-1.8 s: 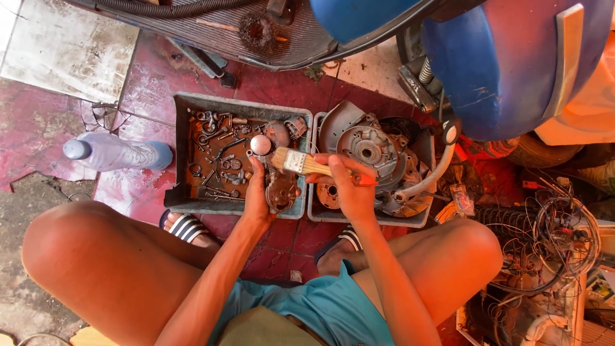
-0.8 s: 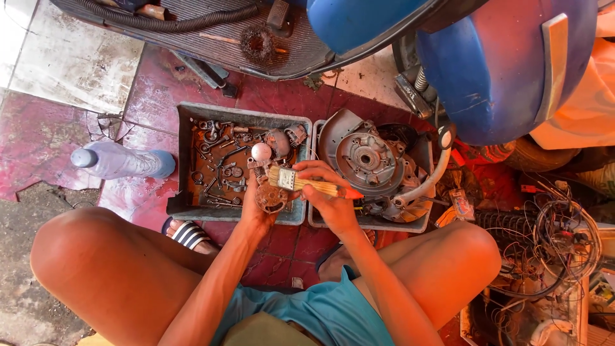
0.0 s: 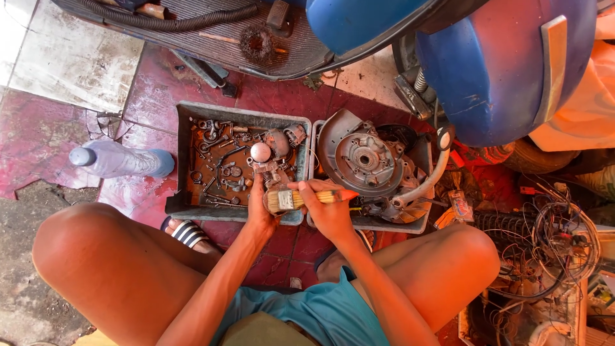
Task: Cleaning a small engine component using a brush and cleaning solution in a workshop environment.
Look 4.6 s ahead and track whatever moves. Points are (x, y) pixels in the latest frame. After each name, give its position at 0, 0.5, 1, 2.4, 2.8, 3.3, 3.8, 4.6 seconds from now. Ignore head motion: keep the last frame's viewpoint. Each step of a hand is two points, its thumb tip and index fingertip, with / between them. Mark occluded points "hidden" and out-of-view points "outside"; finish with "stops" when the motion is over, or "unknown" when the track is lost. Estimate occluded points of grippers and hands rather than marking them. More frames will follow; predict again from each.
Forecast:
wooden paintbrush with orange tip: (310, 198) (317, 195) (304, 207) (311, 203) (313, 201) (309, 205) (307, 208) (328, 197)
small round metal engine housing: (274, 190) (272, 189) (258, 188) (249, 189) (250, 189) (251, 187) (252, 184) (256, 193)
left hand: (254, 171)/(278, 175) (252, 169)/(273, 175) (228, 177)/(259, 178) (222, 185)/(231, 176) (224, 189)/(236, 182) (226, 184)/(244, 181) (228, 187)/(257, 181) (252, 182)/(263, 175)
right hand: (299, 184)/(291, 187) (305, 181)/(295, 180) (295, 191)/(284, 187) (306, 189)/(293, 183) (307, 186)/(293, 183) (300, 190)/(289, 185) (301, 193)/(287, 184) (320, 181)/(304, 180)

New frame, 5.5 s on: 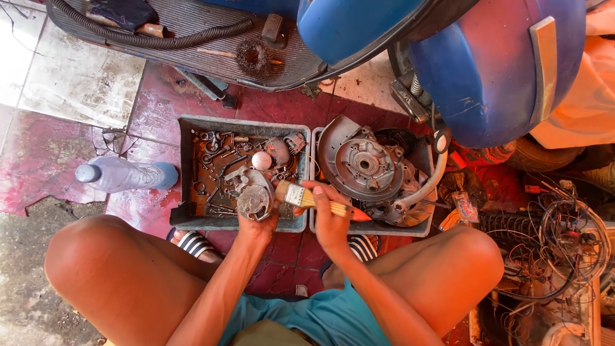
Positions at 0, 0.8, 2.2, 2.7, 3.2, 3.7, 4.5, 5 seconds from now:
wooden paintbrush with orange tip: (320, 203) (327, 197) (323, 193) (328, 192) (320, 198) (321, 193) (328, 193) (325, 197)
small round metal engine housing: (253, 196) (278, 210) (289, 213) (289, 216) (288, 215) (288, 209) (280, 210) (279, 212)
left hand: (251, 184)/(264, 177) (261, 189)/(283, 189) (276, 185)/(290, 193) (280, 185)/(288, 190) (274, 189)/(286, 191) (274, 188)/(281, 191) (257, 188)/(279, 189) (257, 181)/(283, 186)
right hand: (317, 188)/(302, 182) (320, 182)/(304, 177) (319, 176)/(304, 174) (324, 175)/(309, 173) (313, 182)/(298, 182) (319, 177)/(305, 169) (322, 178)/(304, 176) (321, 183)/(305, 180)

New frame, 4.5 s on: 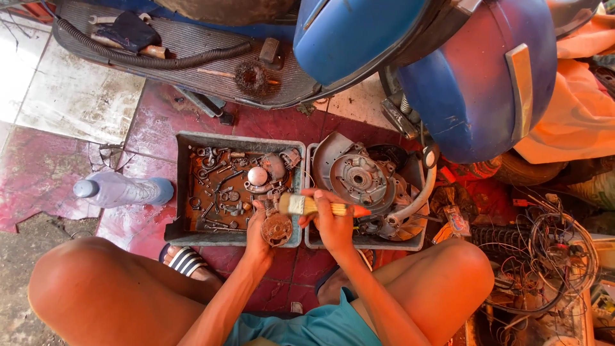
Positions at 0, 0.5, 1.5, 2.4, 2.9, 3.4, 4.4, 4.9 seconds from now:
wooden paintbrush with orange tip: (323, 207) (320, 210) (324, 208) (316, 212) (315, 214) stops
small round metal engine housing: (276, 223) (275, 225) (284, 223) (281, 224) (281, 228) (280, 227) (262, 215) (257, 208)
left hand: (253, 202)/(276, 203) (254, 194)/(279, 200) (275, 206)/(283, 208) (265, 201)/(280, 212) (266, 192)/(283, 200) (266, 193)/(282, 204) (237, 194)/(266, 198) (231, 193)/(260, 190)
right hand: (317, 191)/(300, 189) (316, 197)/(301, 194) (317, 191)/(306, 185) (308, 196)/(296, 189) (303, 198)/(291, 197) (301, 203)/(291, 206) (304, 202)/(289, 202) (303, 200)/(291, 201)

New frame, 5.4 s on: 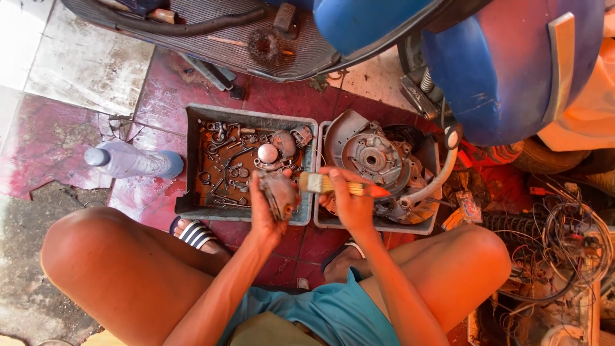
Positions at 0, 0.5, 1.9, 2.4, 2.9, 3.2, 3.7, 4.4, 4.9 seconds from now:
wooden paintbrush with orange tip: (342, 186) (349, 186) (352, 189) (340, 196) (324, 209) (317, 204) (325, 198) (327, 201) (329, 206)
small round metal engine housing: (279, 194) (299, 208) (303, 210) (305, 215) (298, 212) (297, 214) (299, 214) (307, 221) (305, 222)
left hand: (252, 172)/(282, 172) (282, 183)/(305, 191) (290, 185)/(312, 197) (291, 188)/(310, 199) (284, 193)/(292, 198) (283, 187)/(278, 199) (281, 193)/(291, 207) (291, 199)/(298, 224) (289, 199)/(297, 221)
right hand: (335, 171)/(320, 169) (344, 170)/(326, 172) (347, 171)/(326, 172) (330, 178)/(316, 183) (309, 190)/(307, 204) (305, 185)/(307, 205) (316, 185)/(313, 203) stops

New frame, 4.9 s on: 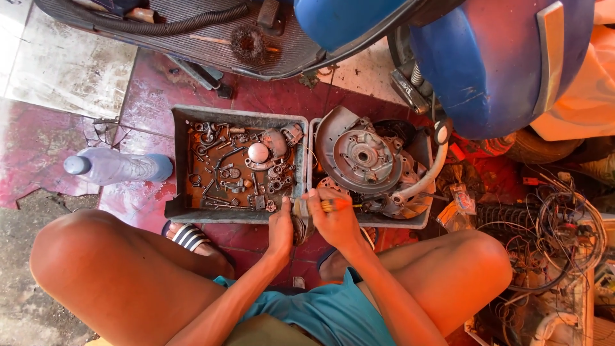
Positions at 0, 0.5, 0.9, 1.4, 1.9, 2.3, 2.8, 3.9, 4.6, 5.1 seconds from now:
wooden paintbrush with orange tip: (321, 206) (318, 205) (319, 208) (318, 203) (324, 206) (319, 208) (321, 207) (322, 212) (341, 199) (343, 197)
small round metal engine housing: (300, 222) (298, 221) (299, 219) (300, 220) (301, 222) (301, 221) (293, 213) (280, 201) (296, 215) (295, 214)
left hand: (283, 200)/(291, 221) (280, 200)/(294, 217) (281, 195)/(289, 210) (282, 199)/(291, 220) (284, 197)/(293, 221) (283, 197)/(290, 222) (273, 192)/(284, 205) (257, 173)/(272, 192) (278, 189)/(301, 200) (276, 186)/(297, 192)
right hand: (311, 188)/(304, 203) (308, 194)/(301, 208) (308, 189)/(303, 208) (309, 191)/(312, 213) (313, 190)/(307, 208) (308, 192)/(309, 211) (309, 195)/(300, 202) (309, 196)/(302, 200) (332, 183)/(318, 188) (333, 180)/(315, 185)

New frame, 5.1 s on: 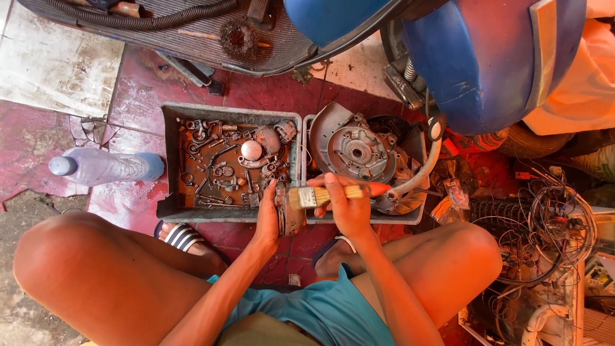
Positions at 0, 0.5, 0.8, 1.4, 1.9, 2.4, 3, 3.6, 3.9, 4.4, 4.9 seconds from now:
wooden paintbrush with orange tip: (337, 193) (330, 198) (343, 203) (347, 200) (333, 190) (332, 187) (328, 186) (335, 188) (325, 187) (326, 184) (312, 200)
small round metal engine housing: (290, 211) (295, 216) (296, 217) (272, 215) (286, 216) (290, 215) (291, 217) (293, 216) (295, 219) (296, 218) (288, 210)
left hand: (270, 183)/(291, 189) (285, 184)/(288, 193) (288, 175)/(277, 181) (262, 182)/(263, 195) (274, 191)/(282, 217) (266, 194)/(285, 201) (273, 195)/(281, 219) (285, 187)/(289, 214) (286, 193)/(284, 224) (282, 192)/(281, 223) (270, 188)/(277, 210)
right hand: (328, 176)/(310, 181) (318, 180)/(303, 185) (327, 186)/(315, 187) (332, 180)/(312, 183) (329, 170)/(310, 177) (327, 171)/(307, 174) (324, 170)/(303, 176) (324, 171)/(306, 176) (314, 174)/(303, 182) (318, 170)/(304, 177) (295, 182)/(297, 197)

